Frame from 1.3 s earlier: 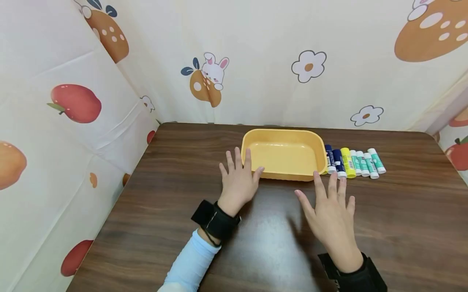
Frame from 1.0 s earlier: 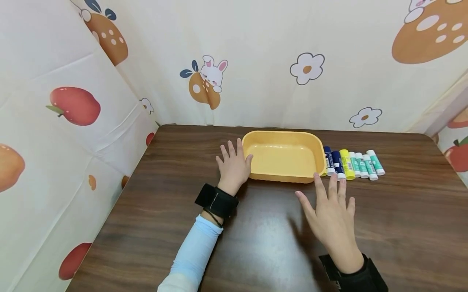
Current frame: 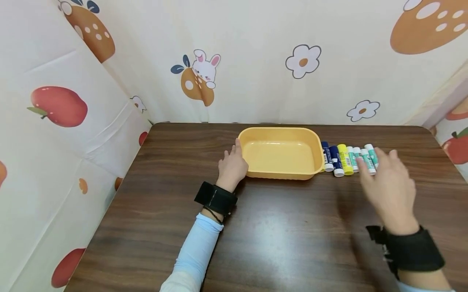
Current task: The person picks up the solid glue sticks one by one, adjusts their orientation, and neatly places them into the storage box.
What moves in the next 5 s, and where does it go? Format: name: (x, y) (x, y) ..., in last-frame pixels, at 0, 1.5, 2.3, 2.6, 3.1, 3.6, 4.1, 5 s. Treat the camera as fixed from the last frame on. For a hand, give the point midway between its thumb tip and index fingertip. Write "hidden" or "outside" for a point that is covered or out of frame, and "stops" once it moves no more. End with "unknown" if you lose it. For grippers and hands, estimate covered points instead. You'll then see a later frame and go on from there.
green and white glue stick: (373, 155) (375, 154) (318, 144) (305, 144) (305, 149) (306, 154) stops
right hand: (370, 154) (378, 159) (320, 144) (310, 149) (303, 149) (313, 147) (377, 159) (368, 154)

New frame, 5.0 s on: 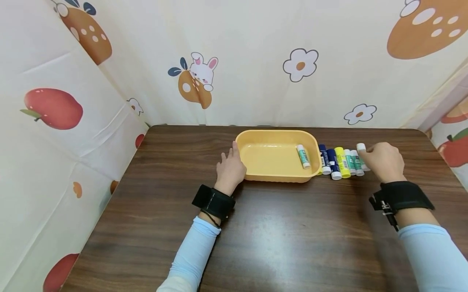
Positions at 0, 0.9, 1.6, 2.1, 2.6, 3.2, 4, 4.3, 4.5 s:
green and white glue stick: (363, 156) (300, 151) (295, 152) (293, 154) (297, 157) stops
right hand: (365, 156) (303, 152) (298, 152) (298, 155) (348, 141) (363, 159) (361, 162) (362, 163) (362, 158)

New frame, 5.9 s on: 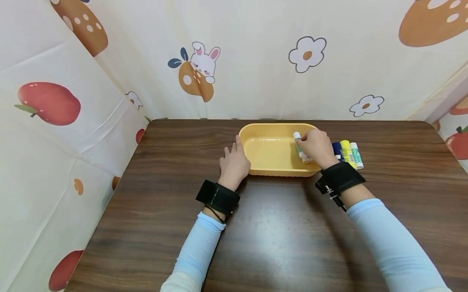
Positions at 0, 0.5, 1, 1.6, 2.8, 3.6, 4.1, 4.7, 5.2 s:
green and white glue stick: (357, 156) (357, 156) (357, 156) (357, 156) (360, 150) (304, 142) (289, 149) stops
right hand: (301, 145) (297, 150) (298, 149) (355, 132) (362, 148) (305, 140) (291, 150) stops

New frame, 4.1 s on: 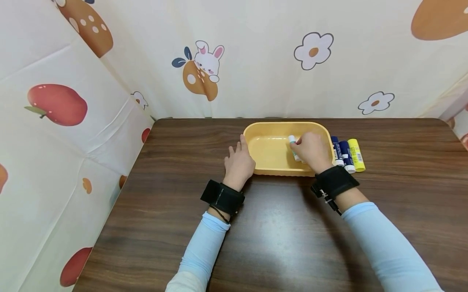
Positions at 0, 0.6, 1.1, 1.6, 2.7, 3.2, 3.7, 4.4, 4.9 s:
yellow glue stick: (357, 155) (357, 155) (357, 155) (357, 155) (357, 155) (357, 156) (357, 156) (362, 152) (339, 137)
right hand: (297, 149) (296, 152) (298, 152) (297, 152) (302, 147) (337, 135) (362, 144) (365, 149) (343, 134)

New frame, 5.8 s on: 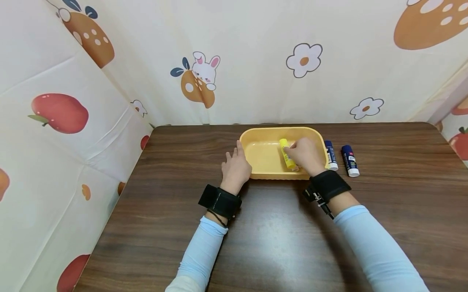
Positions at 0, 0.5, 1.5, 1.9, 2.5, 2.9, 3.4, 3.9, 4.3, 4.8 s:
dark blue glue stick: (350, 161) (350, 161) (352, 162) (352, 161) (331, 146) (299, 149) (275, 157) (274, 160) stops
right hand: (290, 154) (285, 156) (355, 157) (354, 160) (331, 143) (300, 147) (276, 157) (278, 156) (321, 132) (336, 148)

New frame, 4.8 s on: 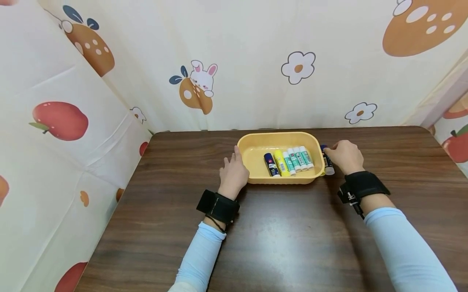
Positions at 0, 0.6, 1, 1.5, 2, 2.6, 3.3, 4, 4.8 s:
dark blue glue stick: (327, 160) (332, 159) (329, 146) (294, 152) (263, 163) (253, 166) stops
yellow glue stick: hidden hidden (323, 172) (323, 172) (323, 172) (323, 172) (323, 172) (331, 154) (270, 158)
right hand: (331, 151) (333, 156) (330, 143) (293, 150) (264, 161) (271, 154) (326, 147) (334, 150) (272, 157)

